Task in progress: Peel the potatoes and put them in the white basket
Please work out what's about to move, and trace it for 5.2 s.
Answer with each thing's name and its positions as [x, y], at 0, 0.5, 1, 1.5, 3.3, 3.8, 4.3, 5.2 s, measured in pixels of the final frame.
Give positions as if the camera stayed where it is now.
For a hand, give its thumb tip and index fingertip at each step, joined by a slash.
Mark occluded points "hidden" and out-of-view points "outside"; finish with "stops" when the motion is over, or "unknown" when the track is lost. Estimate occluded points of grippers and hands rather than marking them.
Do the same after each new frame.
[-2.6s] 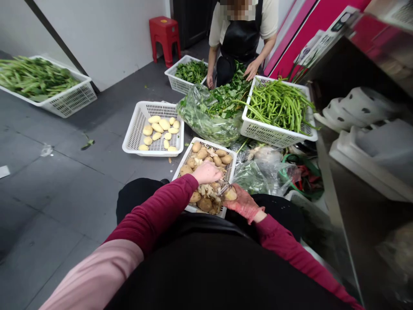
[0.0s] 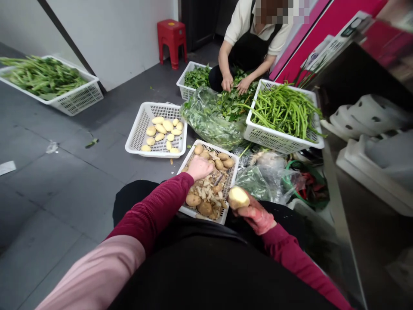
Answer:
metal vegetable peeler: [216, 175] [226, 188] [228, 199] [222, 178] [226, 181] [226, 184] [231, 189] [229, 183]
left hand: [214, 163]/[210, 170] [220, 171]/[214, 179] [226, 179]/[219, 184] [218, 168]/[212, 173] [220, 170]/[215, 174] stops
right hand: [236, 205]/[232, 191] [236, 208]/[233, 185] [234, 187]/[229, 191] [238, 181]/[230, 184] [239, 182]/[234, 186] [246, 181]/[235, 188] unknown

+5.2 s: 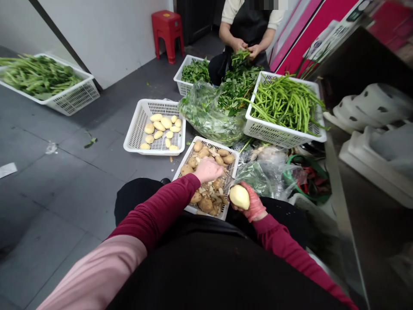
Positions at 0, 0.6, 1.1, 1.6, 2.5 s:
metal vegetable peeler: [228, 182] [232, 186] [232, 190] [219, 175] [228, 181]

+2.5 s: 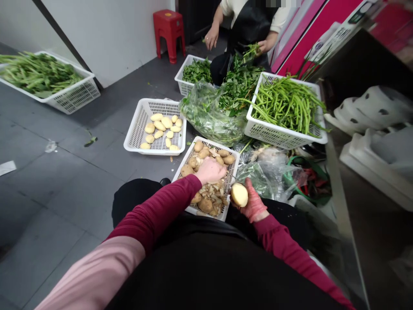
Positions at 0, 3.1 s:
metal vegetable peeler: [229, 180] [202, 163]
left hand: [223, 167]/[218, 173] [194, 158]/[192, 167]
right hand: [243, 178]/[235, 184] [218, 167]/[216, 169]

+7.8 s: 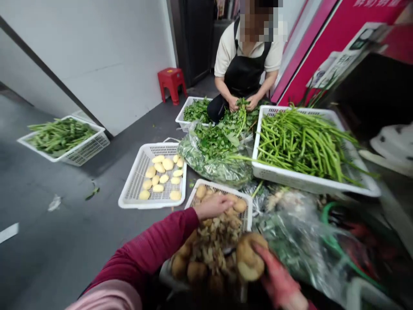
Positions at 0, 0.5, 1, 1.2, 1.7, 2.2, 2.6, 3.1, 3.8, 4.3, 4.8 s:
metal vegetable peeler: [231, 209] [208, 296] [227, 301] [234, 303] [224, 281] [247, 299] [228, 267] [237, 278] outside [243, 280] [246, 254]
large oval potato: hidden outside outside [264, 305] [269, 302] outside outside outside outside outside outside
left hand: [231, 196]/[230, 200] [220, 288]/[215, 290] unknown

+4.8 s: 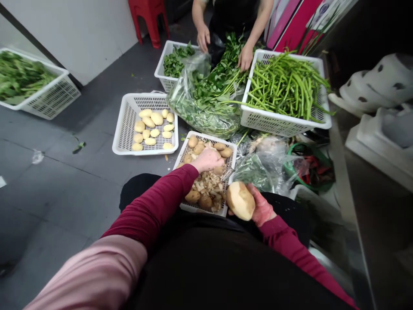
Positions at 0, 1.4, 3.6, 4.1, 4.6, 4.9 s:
metal vegetable peeler: [227, 171] [231, 174] [221, 168] [233, 181] [219, 171] [234, 190]
large oval potato: [241, 201] hidden [238, 197] [242, 189] [238, 195] [238, 195]
left hand: [220, 161]/[215, 166] [224, 165]/[219, 170] [219, 159]/[214, 165] [226, 163]/[221, 169] [221, 164]/[216, 169] [229, 168]/[223, 174]

